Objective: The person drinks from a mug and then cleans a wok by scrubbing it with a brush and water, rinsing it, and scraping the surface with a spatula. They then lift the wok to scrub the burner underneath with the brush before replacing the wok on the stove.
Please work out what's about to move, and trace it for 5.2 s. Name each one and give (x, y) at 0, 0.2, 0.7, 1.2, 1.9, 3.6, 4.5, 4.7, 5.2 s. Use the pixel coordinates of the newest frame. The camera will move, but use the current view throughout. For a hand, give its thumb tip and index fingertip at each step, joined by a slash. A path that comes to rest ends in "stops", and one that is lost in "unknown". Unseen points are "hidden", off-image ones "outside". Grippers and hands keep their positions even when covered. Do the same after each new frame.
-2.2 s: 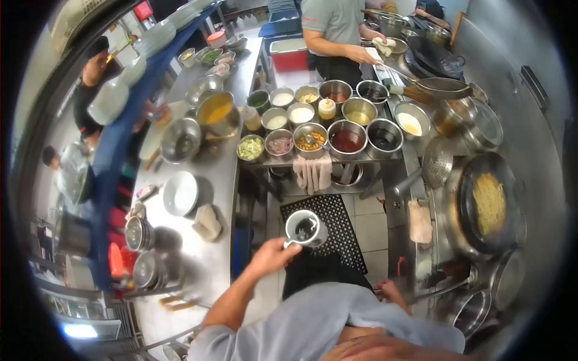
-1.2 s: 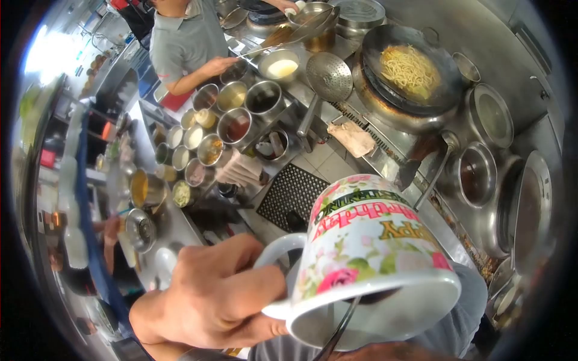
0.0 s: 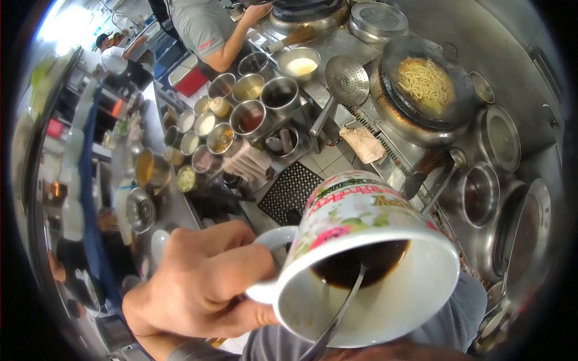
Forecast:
white floral birthday mug: (366, 257) (368, 254) (381, 250) (376, 248) (263, 196) hidden hidden hidden hidden
left hand: (307, 313)/(270, 274) (304, 312)/(256, 280) (290, 306)/(256, 299) (290, 307)/(239, 296) (256, 212)/(262, 221) (242, 239)/(244, 241) (310, 221)/(308, 215) (341, 223)/(338, 218) (461, 276)/(457, 275)
right hand: (383, 243)/(381, 244) (383, 243)/(381, 244) (383, 244)/(382, 245) (384, 241)/(383, 242) (384, 251)/(382, 253) (349, 246)/(349, 247) (326, 308)/(329, 308) (365, 312)/(363, 313) (441, 306)/(439, 305)

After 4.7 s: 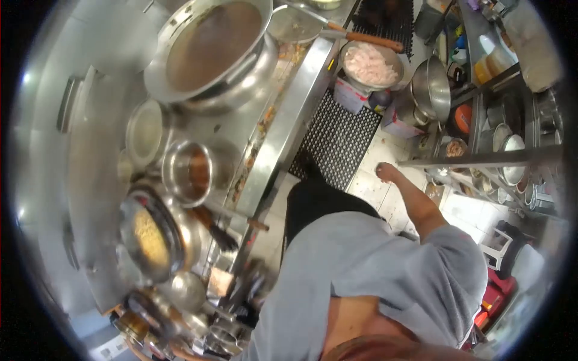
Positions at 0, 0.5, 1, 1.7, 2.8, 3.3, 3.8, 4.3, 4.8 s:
bamboo wok brush with black handle: (213, 228) (213, 228) (213, 228) (191, 255) (196, 21) (201, 10) (223, 21) (216, 12) (216, 6)
left hand: (278, 295)/(277, 293) (262, 155)/(264, 160) (245, 231)/(244, 238) (208, 239)/(202, 242) (213, 4)/(198, 18) (221, 5)/(208, 13) (247, 50)/(242, 54) (259, 54)/(251, 58) (258, 54)/(246, 55)
right hand: (377, 177)/(379, 176) (325, 113)/(326, 113) (316, 110)/(313, 112) (229, 202)/(211, 194) outside (236, 9)/outside (231, 7)/(226, 9) outside outside

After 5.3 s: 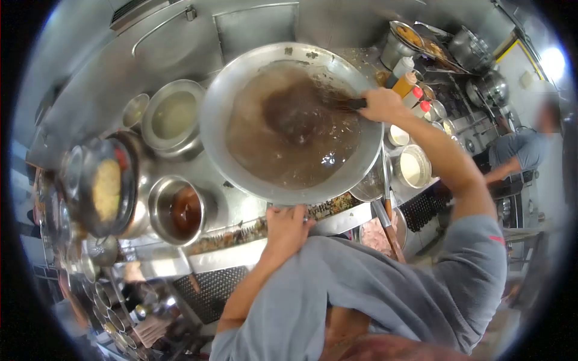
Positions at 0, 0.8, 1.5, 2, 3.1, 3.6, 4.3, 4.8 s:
bamboo wok brush with black handle: (340, 102) (323, 84) (310, 72) (326, 75) (307, 68) (316, 65) (296, 68) (314, 79)
left hand: (311, 221)/(303, 211) (308, 225)/(299, 211) (305, 207)/(296, 210) stops
right hand: (362, 111)/(364, 102) (338, 94)/(340, 85) (325, 88)/(325, 75) (341, 89)/(339, 77) (325, 88)/(320, 72) (348, 76)/(330, 66) (327, 79)/(312, 66) (337, 90)/(327, 75)

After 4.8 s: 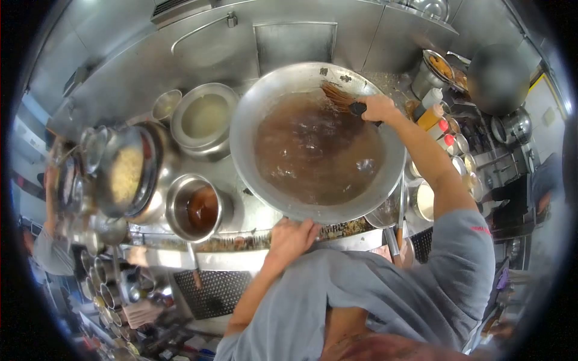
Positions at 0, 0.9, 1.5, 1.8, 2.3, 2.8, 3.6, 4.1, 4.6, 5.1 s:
bamboo wok brush with black handle: (345, 102) (360, 95) (366, 97) (364, 93) (351, 100) (349, 94) (359, 97) (357, 97) (361, 92) (358, 90)
right hand: (366, 116)/(358, 100) (373, 109)/(377, 95) (379, 106)/(382, 95) (379, 101)/(380, 90) (370, 106)/(372, 92) (364, 108)/(366, 94) (371, 114)/(376, 101) (370, 111)/(377, 99) (372, 109)/(378, 97) (367, 106)/(374, 94)

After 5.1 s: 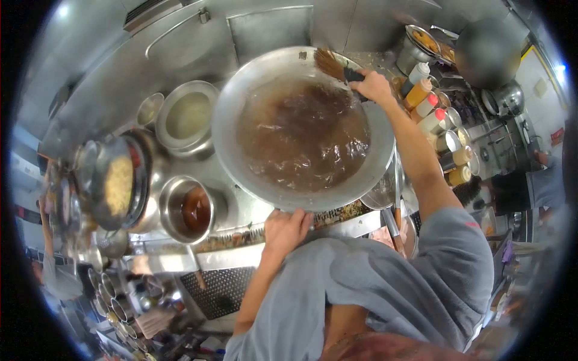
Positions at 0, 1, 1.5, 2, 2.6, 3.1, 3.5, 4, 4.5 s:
bamboo wok brush with black handle: (340, 70) (323, 68) (333, 65) (344, 72) (341, 85) (343, 77) (342, 90) (360, 88) (337, 89)
large silver wok: (303, 129) (301, 129) (303, 129) (303, 130) (303, 130) (303, 131) (302, 130) (298, 131) (291, 132)
right hand: (351, 86)/(357, 74) (339, 84)/(342, 70) (346, 81)/(352, 69) (359, 86)/(363, 73) (355, 95)/(359, 81) (361, 92)/(365, 84) (365, 100)/(365, 95) (378, 88)/(380, 81) (356, 84)/(355, 79)

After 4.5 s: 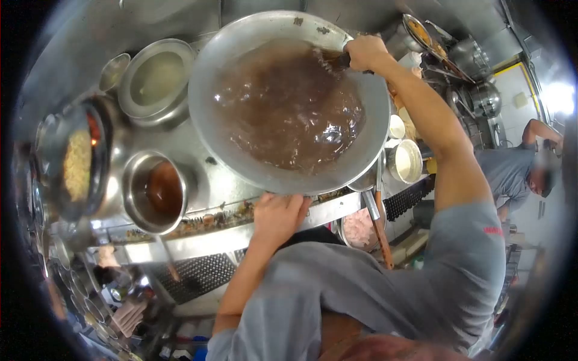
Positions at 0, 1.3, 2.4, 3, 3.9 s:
bamboo wok brush with black handle: (337, 61) (368, 71) (334, 58) (399, 122) (335, 196)
large silver wok: (289, 103) (314, 99) (310, 98) (303, 99) (290, 106)
left hand: (308, 198)/(297, 203) (288, 201)/(289, 199) (285, 204)/(282, 199) (207, 166)/(218, 178) (177, 127)/(186, 138)
right hand: (361, 61)/(358, 55) (394, 73)/(381, 59) (351, 67)/(342, 50) (410, 156)/(414, 143) (330, 236)/(349, 214)

